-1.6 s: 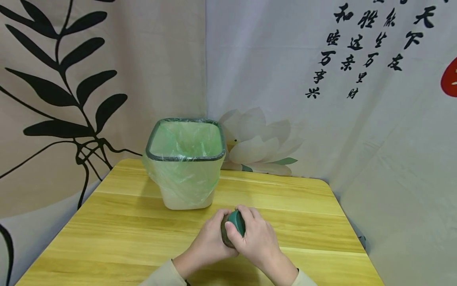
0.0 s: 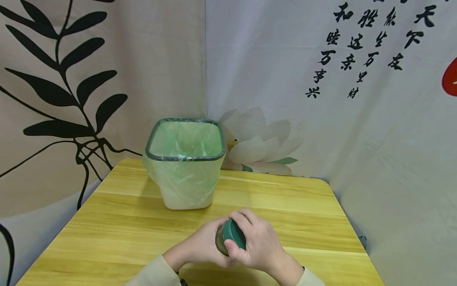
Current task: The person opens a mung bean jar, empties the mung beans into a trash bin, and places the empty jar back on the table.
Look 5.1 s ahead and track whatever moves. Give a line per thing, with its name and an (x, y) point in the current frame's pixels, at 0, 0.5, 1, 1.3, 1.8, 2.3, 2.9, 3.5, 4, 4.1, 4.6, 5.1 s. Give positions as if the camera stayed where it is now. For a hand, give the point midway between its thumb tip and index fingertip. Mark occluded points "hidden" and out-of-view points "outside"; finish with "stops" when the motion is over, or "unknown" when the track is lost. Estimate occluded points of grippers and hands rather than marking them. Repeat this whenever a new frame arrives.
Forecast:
clear jar of mung beans: (221, 239) (222, 231) (227, 226) (227, 228) (224, 233) (223, 227) (226, 228) (224, 232) (222, 235) stops
dark green jar lid: (234, 234) (236, 224) (237, 217) (238, 219) (236, 224) (237, 221) (237, 220) (237, 224) (235, 228) stops
left hand: (235, 245) (231, 230) (225, 222) (229, 225) (233, 233) (226, 225) (227, 225) (231, 231) (231, 233) (232, 233) (227, 230) (230, 234)
right hand: (224, 227) (227, 215) (229, 208) (228, 212) (226, 218) (230, 211) (228, 211) (226, 216) (224, 221) (223, 222) (224, 218) (221, 225)

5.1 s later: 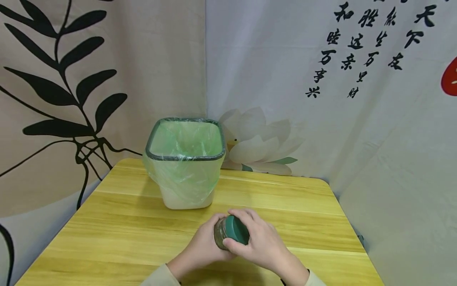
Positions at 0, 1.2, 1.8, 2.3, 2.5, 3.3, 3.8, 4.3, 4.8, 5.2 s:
dark green jar lid: (236, 230) (241, 226) (262, 212) (290, 206) (296, 207) (301, 214) (302, 217) (302, 219) stops
left hand: (231, 234) (231, 233) (225, 231) (221, 229) (220, 228) (218, 228) stops
right hand: (222, 225) (225, 220) (248, 205) (278, 199) (285, 200) (293, 208) (295, 212) (296, 215) stops

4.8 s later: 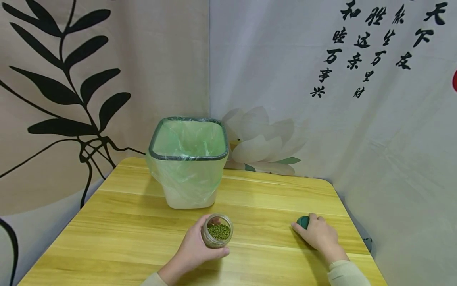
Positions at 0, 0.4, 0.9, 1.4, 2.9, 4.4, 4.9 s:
dark green jar lid: (304, 223) (303, 222) (304, 224) (302, 223) (302, 223) (301, 223) (315, 228)

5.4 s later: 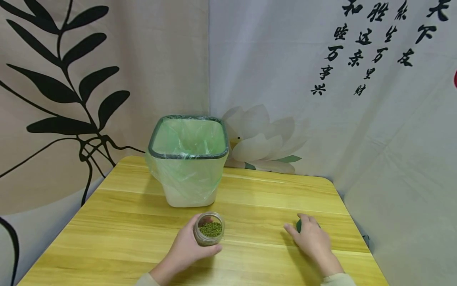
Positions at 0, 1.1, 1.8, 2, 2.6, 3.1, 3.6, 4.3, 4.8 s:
clear jar of mung beans: (208, 230) (169, 209) (144, 173) (142, 164) (147, 141) (154, 132) (167, 129) (182, 126) (186, 126)
trash bin with green liner: (189, 161) (189, 161) (189, 161) (189, 161) (189, 161) (190, 161) (194, 163) (210, 163) (210, 164)
left hand: (212, 230) (173, 208) (150, 175) (147, 165) (151, 144) (157, 135) (168, 131) (181, 128) (184, 127)
right hand: (287, 219) (269, 206) (246, 187) (241, 179) (218, 153) (213, 157) (218, 160) (236, 165) (236, 164)

